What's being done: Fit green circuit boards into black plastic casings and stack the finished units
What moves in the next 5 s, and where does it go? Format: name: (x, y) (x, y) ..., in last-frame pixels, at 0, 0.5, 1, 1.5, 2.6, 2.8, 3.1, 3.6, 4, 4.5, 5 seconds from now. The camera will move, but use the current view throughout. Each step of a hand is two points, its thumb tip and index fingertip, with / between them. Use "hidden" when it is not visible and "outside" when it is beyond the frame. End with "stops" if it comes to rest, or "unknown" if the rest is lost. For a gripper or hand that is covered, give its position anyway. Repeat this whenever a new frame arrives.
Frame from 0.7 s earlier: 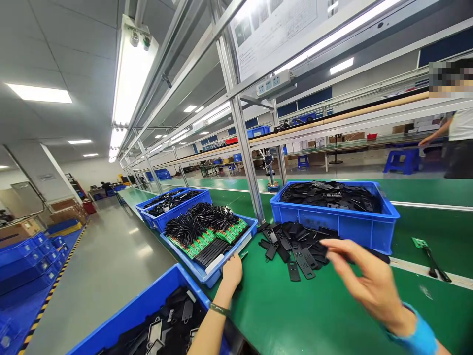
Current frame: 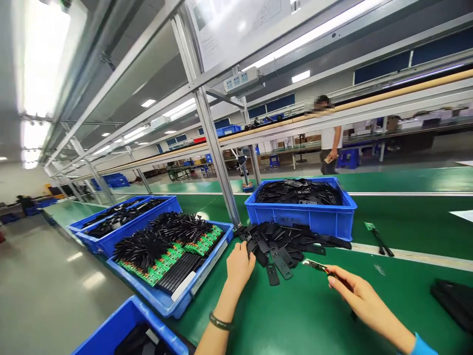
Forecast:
green circuit board with black cables: (316, 266) (318, 283) (315, 285) (313, 288) (312, 291) (312, 291) (321, 302) (323, 302) (326, 305) (325, 305) (319, 296)
black plastic casing base: (249, 250) (308, 275) (310, 281) (310, 283) (308, 285) (311, 286) (318, 296) (320, 297) (322, 299) (321, 299) (317, 292)
left hand: (249, 254)/(248, 244) (321, 290)/(318, 272) (319, 287)/(316, 271) (316, 277)/(316, 277) (313, 279)/(309, 276) (320, 281)/(316, 281) (329, 304)/(331, 304) (328, 305)/(333, 306) (330, 307)/(334, 310) (329, 308)/(334, 309) (332, 296)/(326, 288)
right hand: (325, 276)/(321, 273) (329, 285)/(335, 295) (327, 288)/(332, 298) (324, 290)/(333, 295) (320, 296)/(334, 316) (321, 294)/(334, 314) (328, 296)/(320, 295) (329, 295)/(324, 297) (330, 295)/(328, 300) (329, 294)/(330, 304) (381, 262)/(384, 263)

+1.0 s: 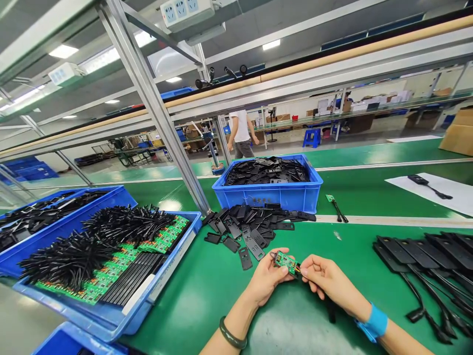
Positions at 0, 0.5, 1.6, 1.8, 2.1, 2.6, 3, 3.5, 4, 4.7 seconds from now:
green circuit board with black cables: (285, 262) (283, 265) (283, 268) (283, 268) (291, 275) (292, 276) (295, 278) (294, 278) (289, 270) (287, 264)
black plastic casing base: (282, 263) (281, 265) (280, 267) (282, 267) (288, 274) (291, 276) (292, 276) (291, 277) (288, 270) (284, 265)
left hand: (290, 269)/(287, 251) (287, 259)/(287, 257) (285, 262)/(281, 258) (291, 261)/(287, 261) (298, 280)/(300, 279) (298, 281)/(302, 281) (299, 283)/(303, 284) (298, 283)/(302, 283) (301, 273)/(295, 264) (301, 270)/(290, 260)
right hand: (298, 268)/(301, 274) (294, 270)/(302, 270) (290, 275)/(303, 290) (292, 274)/(303, 288) (298, 274)/(290, 273) (299, 273)/(294, 274) (300, 273)/(297, 276) (299, 272)/(299, 279) (339, 230)/(341, 231) (303, 233)/(300, 223)

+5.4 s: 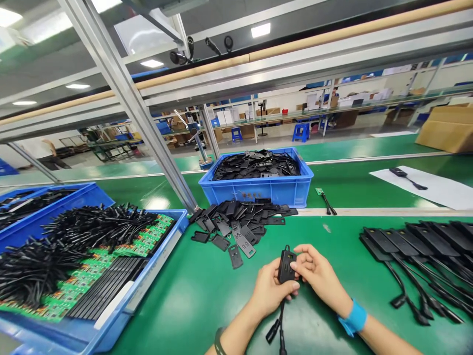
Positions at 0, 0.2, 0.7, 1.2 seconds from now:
black plastic casing base: (285, 269) (288, 270) (284, 259) (422, 230)
black plastic casing cover: (287, 266) (290, 267) (286, 257) (423, 228)
left hand: (303, 287)/(298, 269) (299, 285)/(297, 259) (308, 296)/(284, 247) (296, 284)/(280, 248)
right hand: (291, 260)/(293, 253) (295, 251)/(289, 261) (284, 266)/(281, 246) (407, 242)/(406, 240)

